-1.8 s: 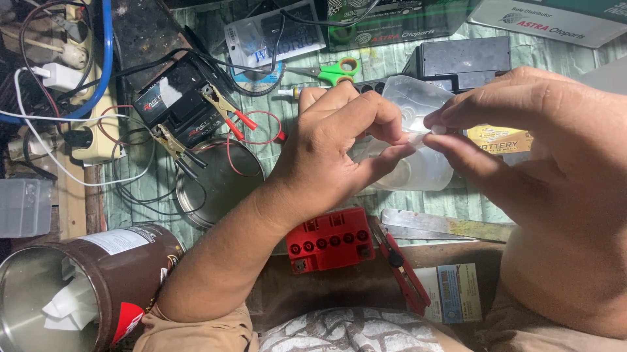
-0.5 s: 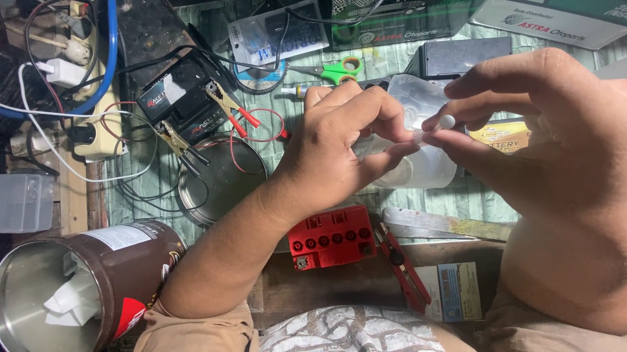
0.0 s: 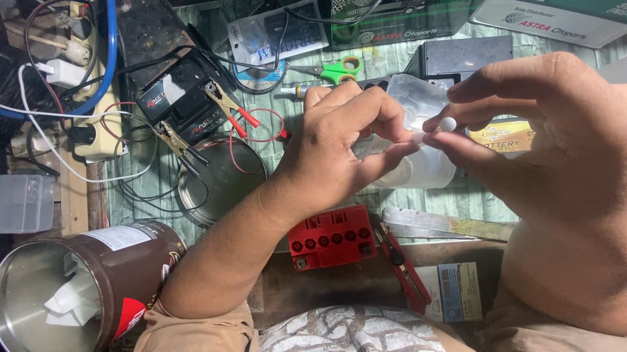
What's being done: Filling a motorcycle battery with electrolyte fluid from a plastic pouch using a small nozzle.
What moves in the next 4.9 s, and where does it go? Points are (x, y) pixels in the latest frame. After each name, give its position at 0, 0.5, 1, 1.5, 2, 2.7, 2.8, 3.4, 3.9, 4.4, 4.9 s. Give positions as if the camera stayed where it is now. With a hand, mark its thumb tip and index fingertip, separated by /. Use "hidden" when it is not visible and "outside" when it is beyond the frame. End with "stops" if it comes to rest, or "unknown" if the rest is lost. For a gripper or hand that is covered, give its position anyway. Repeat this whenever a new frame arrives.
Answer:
right hand: (426, 140)/(465, 86) (428, 135)/(471, 82) (426, 134)/(482, 78) (431, 130)/(490, 74) (434, 127)/(491, 75) (432, 124)/(476, 95) (433, 124)/(478, 92) (436, 120)/(463, 107) (441, 120)/(494, 83) (444, 121)/(500, 91) (447, 121)/(499, 94)

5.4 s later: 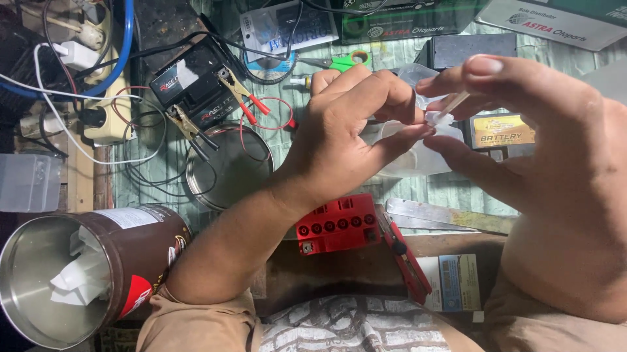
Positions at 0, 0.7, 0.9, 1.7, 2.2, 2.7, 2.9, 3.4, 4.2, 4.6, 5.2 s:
small clear syringe with white plunger: (437, 117) (509, 231) (478, 221) (410, 235) (405, 232) (399, 230) (401, 230) (400, 230) (399, 228) stops
left hand: (434, 132)/(412, 124) (453, 265)/(427, 250) (423, 255)/(407, 237) (373, 237)/(404, 210) (377, 234)/(402, 206) (376, 232)/(401, 204) (381, 233)/(400, 206) (372, 228)/(400, 204) (386, 234)/(400, 204) (375, 229)/(400, 204) (369, 227)/(399, 205)
right hand: (434, 141)/(475, 63) (490, 210)/(510, 193) (446, 220)/(460, 194) (403, 239)/(466, 230) (397, 237)/(455, 233) (388, 232)/(439, 229) (387, 225)/(444, 238) (387, 231)/(444, 232) (389, 232)/(439, 229) (390, 231)/(437, 227) (387, 228)/(431, 223)

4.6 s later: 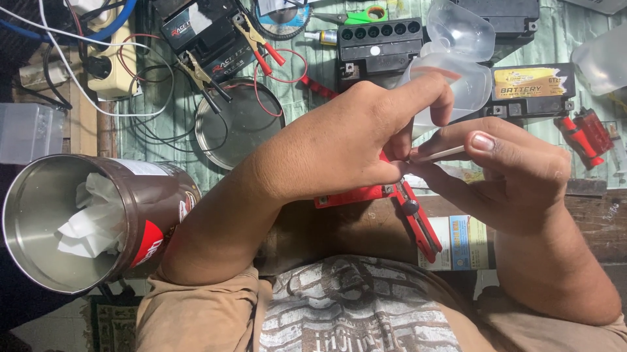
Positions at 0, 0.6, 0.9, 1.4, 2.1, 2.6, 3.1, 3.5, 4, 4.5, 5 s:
small clear syringe with white plunger: (429, 157) (427, 157) (425, 157) (423, 158) (421, 158) (419, 158) (419, 158) (417, 158) stops
right hand: (414, 172)/(481, 137) (410, 171)/(471, 140) (411, 171)/(465, 142) (410, 170)/(462, 143) (410, 170)/(458, 144) (413, 170)/(452, 146) (414, 172)/(447, 147) (417, 171)/(443, 148) (417, 169)/(438, 149) (416, 170)/(436, 150) (415, 169)/(433, 151)

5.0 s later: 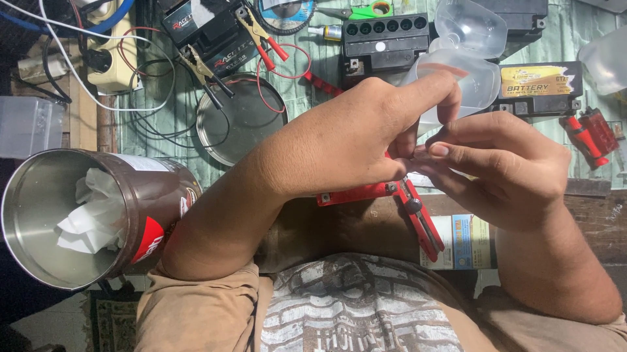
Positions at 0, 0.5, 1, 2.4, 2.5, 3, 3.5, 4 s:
small clear syringe with white plunger: (418, 156) (418, 157) (415, 158) (480, 39) (479, 33) (483, 30) (473, 37) (460, 41)
left hand: (407, 163)/(442, 128) (410, 161)/(442, 128) (419, 160)/(440, 127) (461, 50)/(469, 13) (462, 48)/(467, 12) (471, 43)/(467, 10) (472, 53)/(465, 10) (463, 51)/(458, 23)
right hand: (420, 167)/(439, 149) (419, 164)/(436, 149) (419, 163)/(433, 150) (491, 17)/(510, 20) (480, 21)/(495, 27) (481, 32)/(499, 21) (466, 45)/(486, 28) (459, 57)/(471, 35)

